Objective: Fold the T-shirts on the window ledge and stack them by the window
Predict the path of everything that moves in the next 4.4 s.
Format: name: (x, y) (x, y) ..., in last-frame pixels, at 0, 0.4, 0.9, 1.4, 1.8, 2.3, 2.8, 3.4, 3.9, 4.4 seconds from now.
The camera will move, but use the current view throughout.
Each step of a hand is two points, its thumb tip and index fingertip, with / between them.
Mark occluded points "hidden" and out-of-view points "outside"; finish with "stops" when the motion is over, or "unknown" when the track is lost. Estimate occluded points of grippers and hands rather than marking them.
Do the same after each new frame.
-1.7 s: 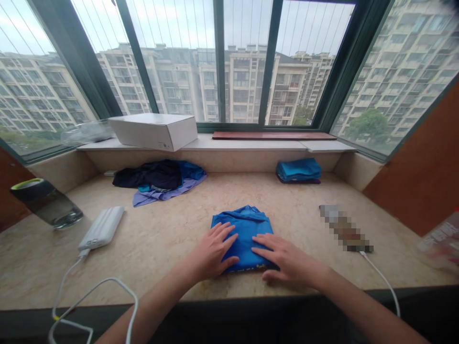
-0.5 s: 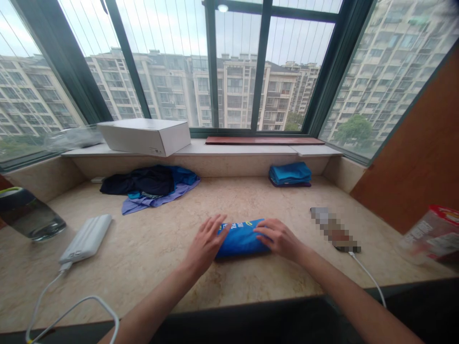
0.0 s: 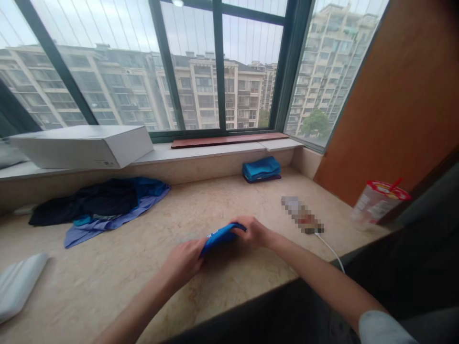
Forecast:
royal blue T-shirt with white lettering: (221, 238) (227, 244) (258, 152) (262, 165) stops
turquoise T-shirt: (146, 189) (146, 189) (146, 189) (146, 189) (146, 189) (146, 189) (146, 189) (146, 189) (203, 203) (211, 203)
dark navy T-shirt: (90, 202) (90, 202) (90, 202) (90, 202) (90, 202) (90, 202) (90, 202) (90, 202) (157, 210) (171, 207)
lavender T-shirt: (108, 224) (108, 224) (108, 224) (108, 224) (108, 224) (108, 224) (108, 224) (106, 225) (178, 239) (201, 255)
left hand: (203, 255)/(210, 248) (219, 243)/(218, 242) (243, 160)/(246, 157) (257, 174)/(256, 163) (264, 173)/(261, 164) (263, 172)/(260, 165) (205, 179)/(202, 170) (173, 205)/(174, 209) (199, 233)/(207, 234) (209, 247)/(214, 229)
right hand: (230, 232)/(227, 228) (251, 229)/(240, 219) (273, 154)/(267, 154) (274, 165)/(268, 163) (275, 169)/(265, 162) (273, 173)/(264, 165) (255, 189)/(242, 181) (227, 214)/(216, 207) (218, 219)/(215, 204) (225, 205)/(221, 204)

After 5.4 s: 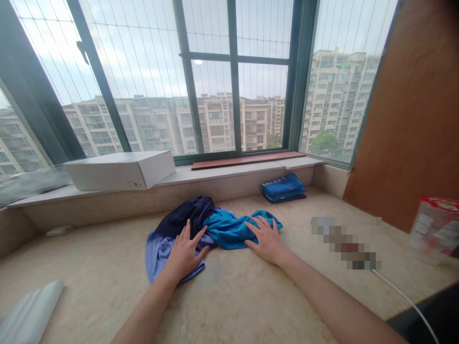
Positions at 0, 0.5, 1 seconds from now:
turquoise T-shirt: (238, 229) (244, 222) (280, 227)
lavender T-shirt: (169, 256) (161, 251) (155, 257)
left hand: (206, 247)/(206, 228) (165, 243)/(177, 221) (172, 236)/(180, 216)
right hand: (247, 241)/(244, 225) (291, 205)/(288, 203) (299, 204)/(293, 201)

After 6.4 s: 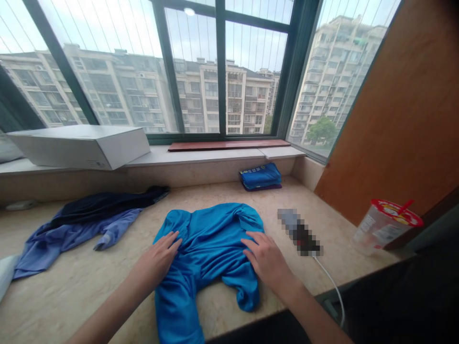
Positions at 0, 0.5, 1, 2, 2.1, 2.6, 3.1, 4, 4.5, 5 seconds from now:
turquoise T-shirt: (208, 250) (210, 258) (204, 241) (203, 249) (203, 249) (203, 249) (203, 249) (203, 249) (203, 250) (200, 273)
left hand: (180, 255)/(187, 245) (169, 332)/(173, 309) unknown
right hand: (246, 255)/(239, 245) (268, 280)/(260, 277) (259, 186)/(257, 183) (327, 236)/(320, 243) (327, 236)/(319, 242) (323, 237)/(315, 241) (329, 236)/(319, 240) (339, 237)/(326, 239) (249, 287)/(243, 262) unknown

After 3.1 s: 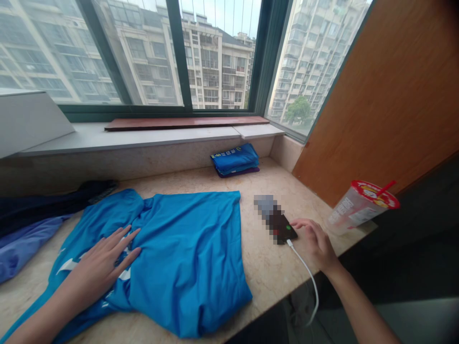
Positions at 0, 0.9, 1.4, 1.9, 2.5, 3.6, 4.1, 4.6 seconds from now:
turquoise T-shirt: (161, 258) (161, 258) (161, 260) (158, 289) (160, 289) (151, 284) (140, 287) (161, 279)
left hand: (136, 251)/(139, 231) (137, 254)/(140, 232) (135, 253)/(140, 240) (96, 244)/(104, 239) (154, 250)/(165, 227) (135, 240)/(148, 242) (109, 244)/(136, 262) unknown
right hand: (307, 226)/(296, 230) (317, 227)/(302, 228) (216, 306)/(208, 276) unknown

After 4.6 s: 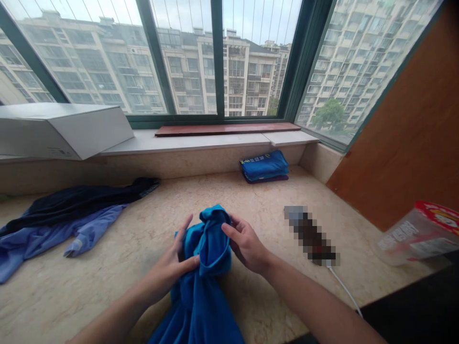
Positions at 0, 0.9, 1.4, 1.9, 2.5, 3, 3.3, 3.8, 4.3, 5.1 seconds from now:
turquoise T-shirt: (203, 272) (198, 267) (220, 256) (218, 245) (213, 258) (207, 269) (211, 264) (203, 259) (197, 267) (201, 265)
right hand: (222, 226)/(215, 215) (215, 235)/(217, 246) (248, 199)/(242, 202) (235, 245)/(229, 233) (243, 302)/(233, 297) (273, 292)/(268, 297) (262, 206)/(262, 207) (270, 198)/(269, 196) (236, 206)/(234, 200) (221, 212)/(226, 200)

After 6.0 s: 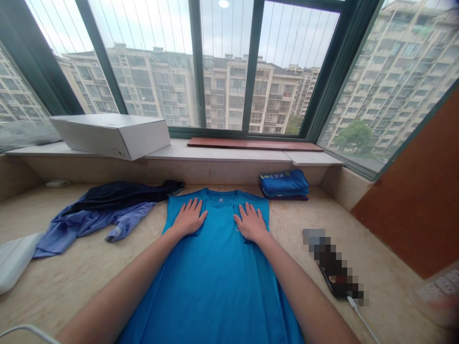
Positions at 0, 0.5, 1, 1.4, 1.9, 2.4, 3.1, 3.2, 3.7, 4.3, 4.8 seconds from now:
turquoise T-shirt: (215, 268) (215, 268) (215, 268) (215, 268) (215, 268) (215, 268) (215, 255) stops

